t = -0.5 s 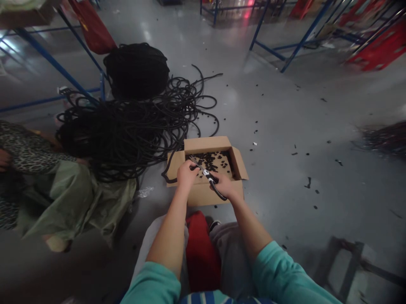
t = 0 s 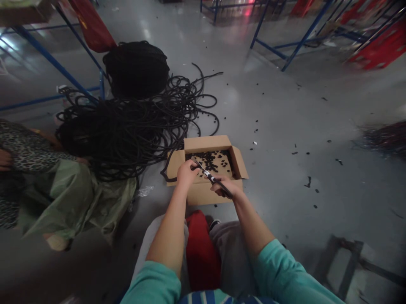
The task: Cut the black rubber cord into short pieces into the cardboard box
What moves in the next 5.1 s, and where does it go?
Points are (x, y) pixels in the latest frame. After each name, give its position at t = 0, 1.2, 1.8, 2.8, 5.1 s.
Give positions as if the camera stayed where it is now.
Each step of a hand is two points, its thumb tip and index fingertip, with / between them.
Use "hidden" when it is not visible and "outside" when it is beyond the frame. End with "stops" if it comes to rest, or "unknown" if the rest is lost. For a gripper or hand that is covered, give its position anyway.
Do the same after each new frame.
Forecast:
black-handled scissors: (210, 177) (214, 167) (246, 165) (200, 178) hidden
black rubber cord: (193, 167) (194, 166) (210, 179) (180, 294) hidden
left hand: (198, 169)/(197, 168) (200, 170)/(201, 165) (201, 193)/(199, 191) outside unknown
right hand: (213, 189)/(204, 179) (212, 178)/(210, 167) (239, 164)/(241, 158) (194, 174)/(193, 179) unknown

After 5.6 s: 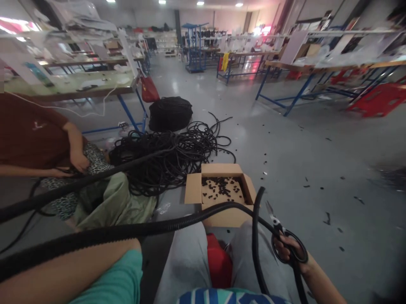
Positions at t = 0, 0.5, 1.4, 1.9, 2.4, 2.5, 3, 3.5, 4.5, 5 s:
black-handled scissors: (280, 234) (254, 195) (233, 186) (242, 191) (229, 220) (230, 228) (230, 181) (221, 187) (224, 187) (225, 188)
black rubber cord: (184, 221) (179, 186) (180, 203) (192, 207) (193, 213) (192, 215) (199, 201) (200, 193) (209, 189) (210, 189)
right hand: (276, 236)/(280, 244) (251, 200)/(252, 201) (226, 191)/(229, 193) (236, 188)/(240, 190) (233, 228)/(230, 221) (236, 232)/(233, 224) (229, 184)/(226, 184) (221, 197)/(217, 185) stops

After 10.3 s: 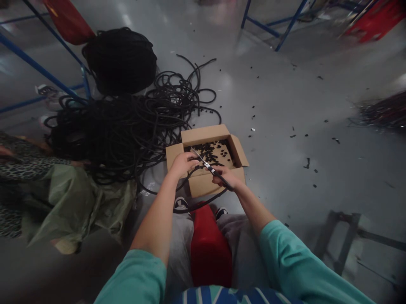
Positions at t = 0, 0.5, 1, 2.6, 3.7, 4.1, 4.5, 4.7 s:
left hand: (198, 162)/(199, 159) (196, 155)/(197, 154) (202, 157)/(199, 158) (198, 165)/(198, 167) (200, 161)/(196, 169) (200, 164)/(198, 163) stops

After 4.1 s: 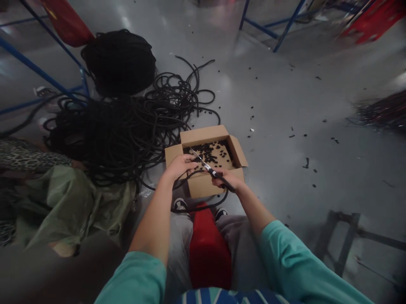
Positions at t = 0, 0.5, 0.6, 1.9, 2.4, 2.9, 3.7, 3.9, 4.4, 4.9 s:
left hand: (198, 165)/(196, 164) (200, 162)/(198, 166) (200, 159)/(198, 164) (200, 159)/(197, 161) (199, 162)/(199, 162) (200, 164)/(199, 167) (195, 159)/(194, 156) (197, 158)/(194, 155) (203, 163)/(200, 163) (201, 161)/(199, 163)

